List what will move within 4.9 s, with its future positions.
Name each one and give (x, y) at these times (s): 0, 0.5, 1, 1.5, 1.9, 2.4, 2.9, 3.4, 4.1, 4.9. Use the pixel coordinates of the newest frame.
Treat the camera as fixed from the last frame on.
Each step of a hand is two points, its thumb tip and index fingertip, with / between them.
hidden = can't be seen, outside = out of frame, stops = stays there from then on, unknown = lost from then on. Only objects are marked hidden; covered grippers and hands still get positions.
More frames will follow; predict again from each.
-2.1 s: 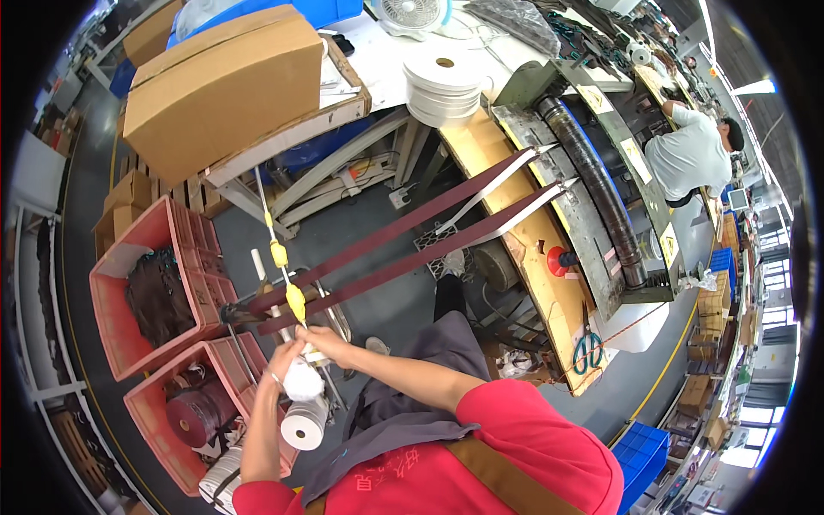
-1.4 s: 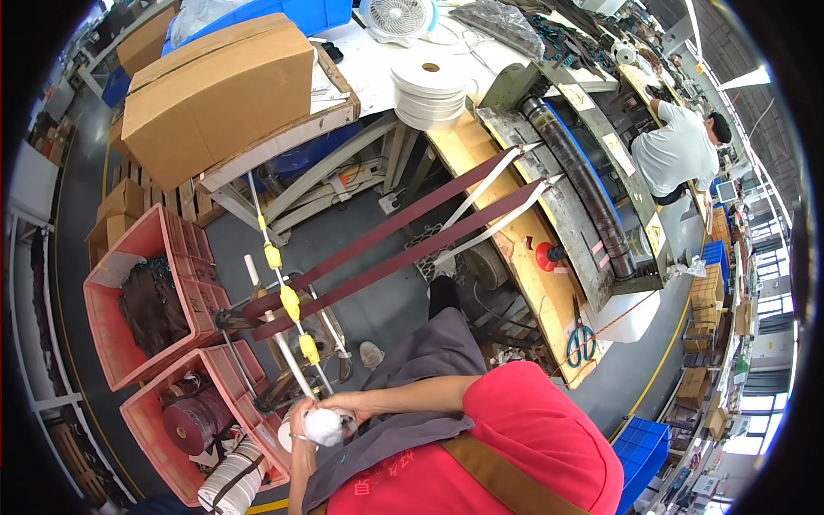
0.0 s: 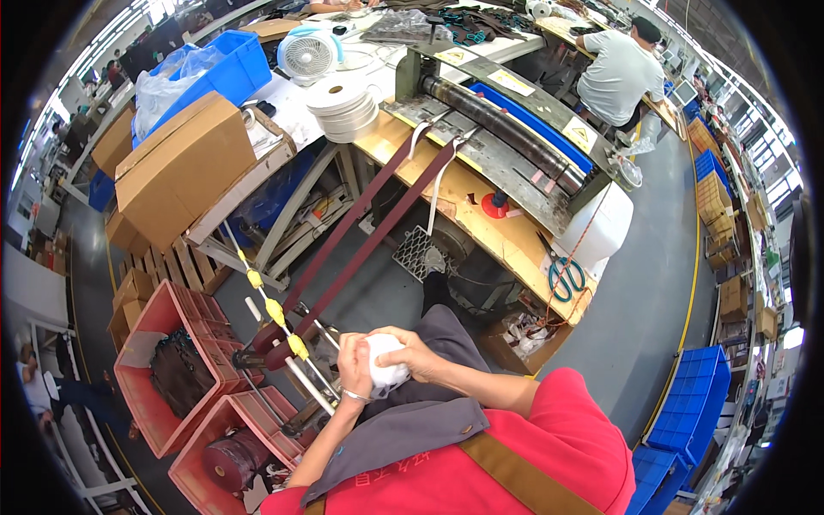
crumpled white wad of tape backing: (385, 359) (558, 376) (581, 325) hidden hidden hidden hidden hidden hidden hidden
white tape roll: (336, 91) (336, 91) (336, 91) (336, 91) (336, 91) (336, 91) (331, 106) (320, 79) (264, 145) (380, 409)
left hand: (362, 341)/(366, 339) (422, 362)/(426, 351) (383, 418)/(382, 414) (388, 463)/(386, 459) (400, 489)/(403, 489) (364, 494)/(365, 492) outside (153, 284)/(155, 272) (228, 215)/(245, 196) (355, 435)/(368, 409)
right hand: (379, 362)/(369, 337) (560, 376)/(564, 362) (589, 317)/(594, 320) (548, 334)/(547, 338) (436, 395)/(432, 385) (355, 230)/(353, 221) (337, 113)/(333, 95) (337, 90)/(333, 77) (302, 68)/(271, 99) (400, 372)/(389, 367)

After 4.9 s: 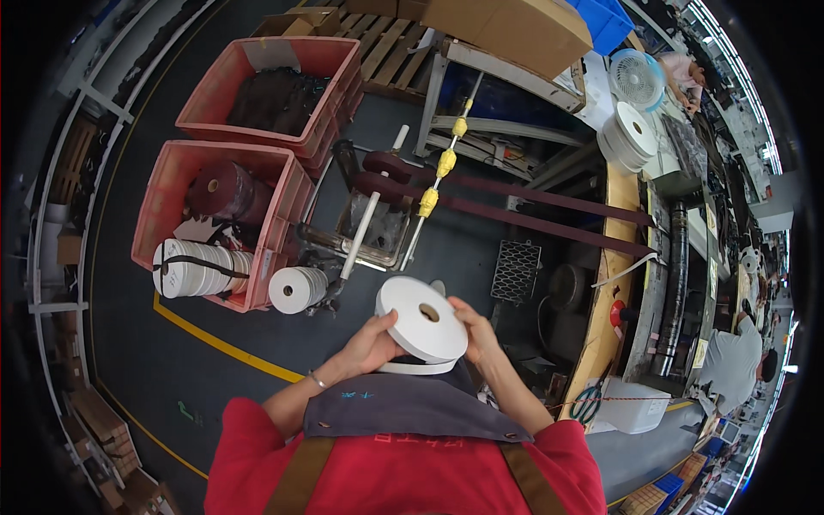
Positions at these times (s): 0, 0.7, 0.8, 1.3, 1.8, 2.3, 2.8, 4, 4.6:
white tape roll: (424, 317) (406, 249) (412, 233) (421, 216) (449, 160) (454, 140) (456, 143) (459, 141) (487, 122)
left hand: (392, 309)/(414, 304) (389, 228)/(360, 222) (397, 213)/(370, 207) (416, 211)/(387, 187) (439, 150)/(430, 134) (433, 141)/(430, 130) (432, 142)/(425, 130) (433, 141)/(427, 129) (541, 161)/(544, 150)
right hand: (456, 311)/(449, 298) (426, 251)/(416, 246) (431, 241)/(421, 238) (433, 216)/(418, 219) (468, 164)/(440, 175) (471, 163)/(478, 148) (489, 165)/(486, 163) (509, 157)/(504, 158) (596, 191)/(582, 188)

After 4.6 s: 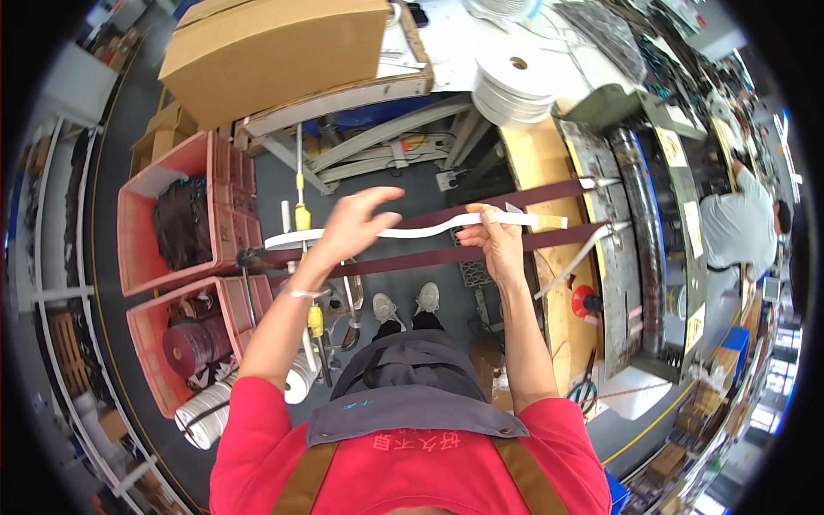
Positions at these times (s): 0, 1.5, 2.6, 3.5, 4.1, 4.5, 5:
white tape roll: (300, 237) (331, 255) (336, 261) (336, 264) (327, 246) (329, 241) (342, 248)
left hand: (395, 219)/(397, 194) (462, 161)/(507, 197) (501, 249)/(511, 228) (483, 197)/(499, 226) (460, 25)/(472, 62) (495, 13)/(499, 33) (567, 229)/(561, 228)
right hand: (486, 208)/(469, 209) outside/(682, 514) (527, 231)/(527, 232) (518, 228)/(526, 230) (426, 340)/(429, 341) (449, 340)/(445, 343) (528, 319)/(520, 300)

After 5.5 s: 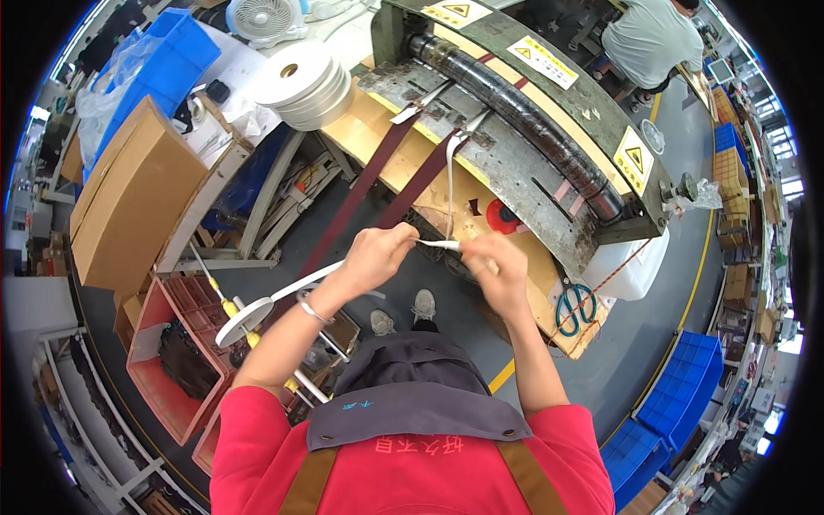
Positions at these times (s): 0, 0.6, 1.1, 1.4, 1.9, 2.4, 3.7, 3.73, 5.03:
teal-handled scissors: (573, 301) (573, 301) (573, 301) (574, 304) (601, 369) (503, 326) (563, 297) stops
short tape offcut with tan tab: hidden hidden hidden hidden hidden hidden (482, 232) (482, 232) (472, 214)
left hand: (412, 245)/(416, 241) (464, 253)/(463, 248) (462, 256)/(461, 256) (460, 253)/(461, 257) (458, 257)/(461, 259) (469, 259)/(470, 261) (361, 214)/(367, 217) (361, 215)/(367, 218) (340, 230)/(348, 233)
right hand: (469, 258)/(464, 250) (523, 287)/(523, 277) (550, 303)/(551, 301) (576, 326)/(580, 319) (599, 385)/(599, 383) (504, 321)/(488, 308) (501, 252)/(498, 242) (497, 244)/(493, 235) (472, 214)/(480, 214)

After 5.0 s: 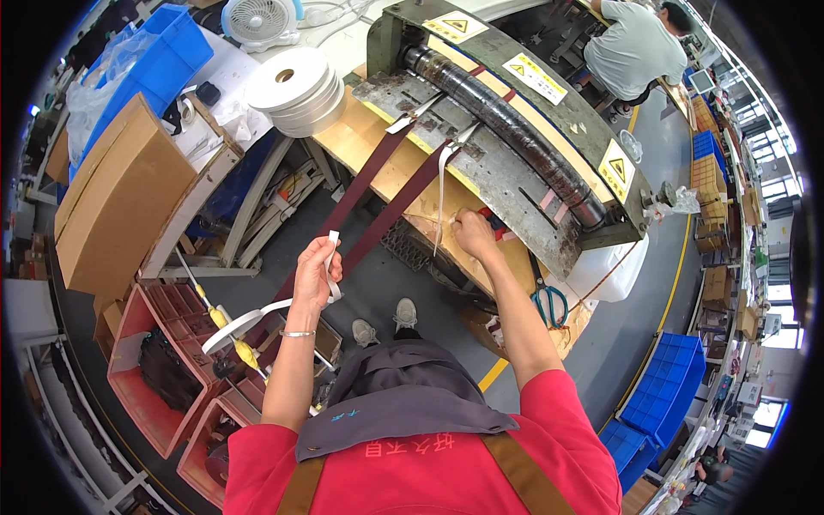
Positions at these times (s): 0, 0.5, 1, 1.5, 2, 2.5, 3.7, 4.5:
short tape offcut with tan tab: (455, 223) (602, 348) hidden hidden hidden hidden hidden hidden
left hand: (329, 240)/(336, 242) (310, 217)/(323, 219) (305, 207)/(313, 203) (350, 178)/(355, 181) (363, 153)/(367, 157) (382, 148)/(386, 151) stops
right hand: (455, 223)/(462, 222) (617, 335)/(616, 337) (612, 335)/(612, 335) (409, 159)/(403, 163) (398, 138)/(395, 143) (400, 138)/(400, 143) (399, 139)/(397, 144) (400, 135)/(393, 148)

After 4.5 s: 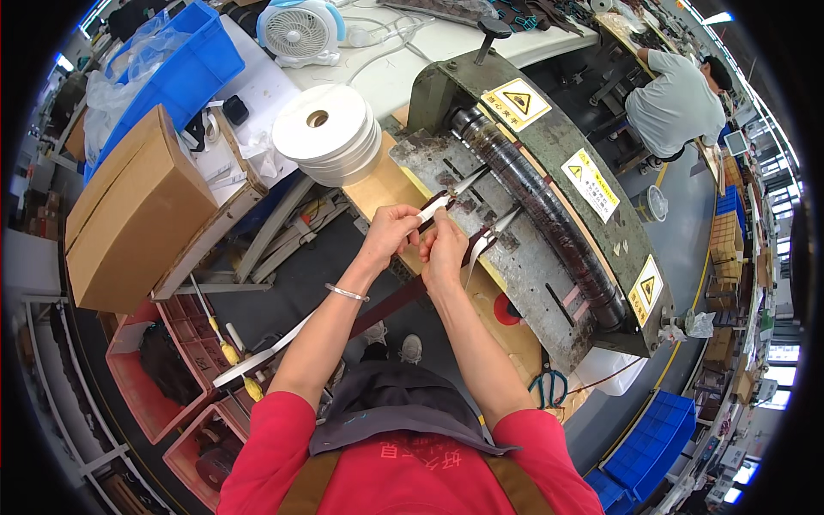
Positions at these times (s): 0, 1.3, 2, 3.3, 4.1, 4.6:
white tape roll: (318, 121) (318, 121) (306, 122) (374, 476) (428, 492) (358, 501)
left hand: (419, 219)/(425, 221) (256, 478)/(257, 476) (242, 460)/(243, 451) (415, 489)/(354, 459) (388, 505)/(410, 474) (381, 501)/(319, 496)
right hand: (438, 209)/(428, 222) (324, 255)/(324, 244) (310, 131)/(306, 89) (425, 483)/(426, 483) (609, 457)/(606, 459) (598, 407)/(596, 405)

